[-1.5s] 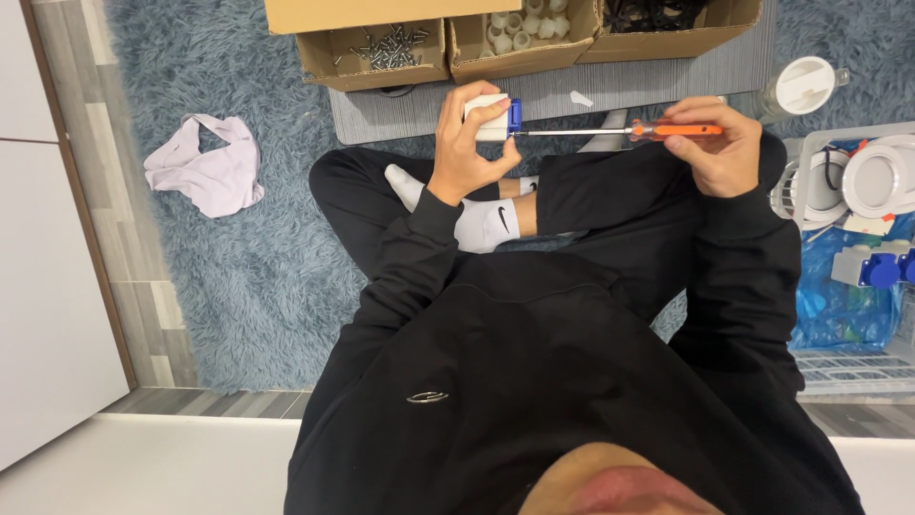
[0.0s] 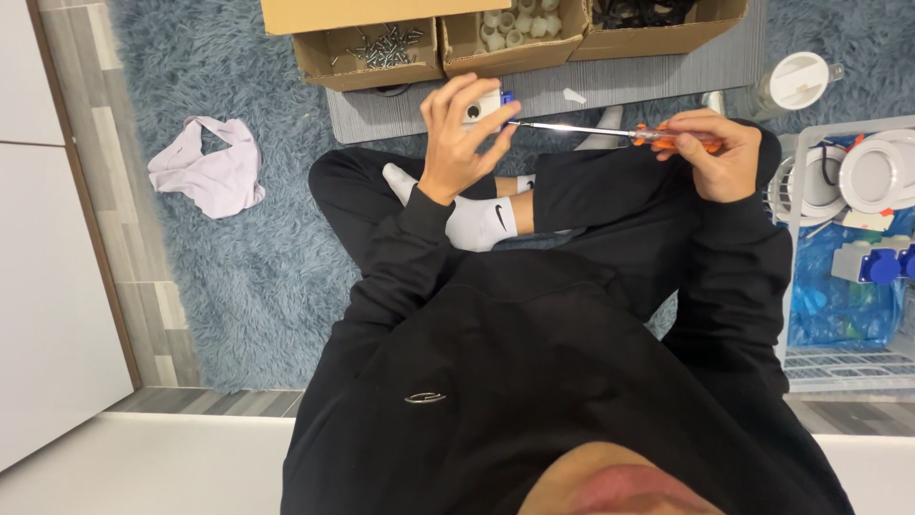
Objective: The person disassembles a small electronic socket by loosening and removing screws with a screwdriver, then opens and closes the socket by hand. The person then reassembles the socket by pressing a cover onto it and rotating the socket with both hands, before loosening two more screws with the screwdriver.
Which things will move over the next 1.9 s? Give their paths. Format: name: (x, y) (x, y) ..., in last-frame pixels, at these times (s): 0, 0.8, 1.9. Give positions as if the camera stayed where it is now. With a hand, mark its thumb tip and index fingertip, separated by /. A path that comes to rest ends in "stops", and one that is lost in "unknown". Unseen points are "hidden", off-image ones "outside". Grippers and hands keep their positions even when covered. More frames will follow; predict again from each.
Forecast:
left hand: (512, 120)/(517, 106) (452, 88)/(443, 85) (525, 142)/(509, 122)
right hand: (676, 135)/(670, 125) (694, 132)/(686, 118) (704, 117)/(692, 115)

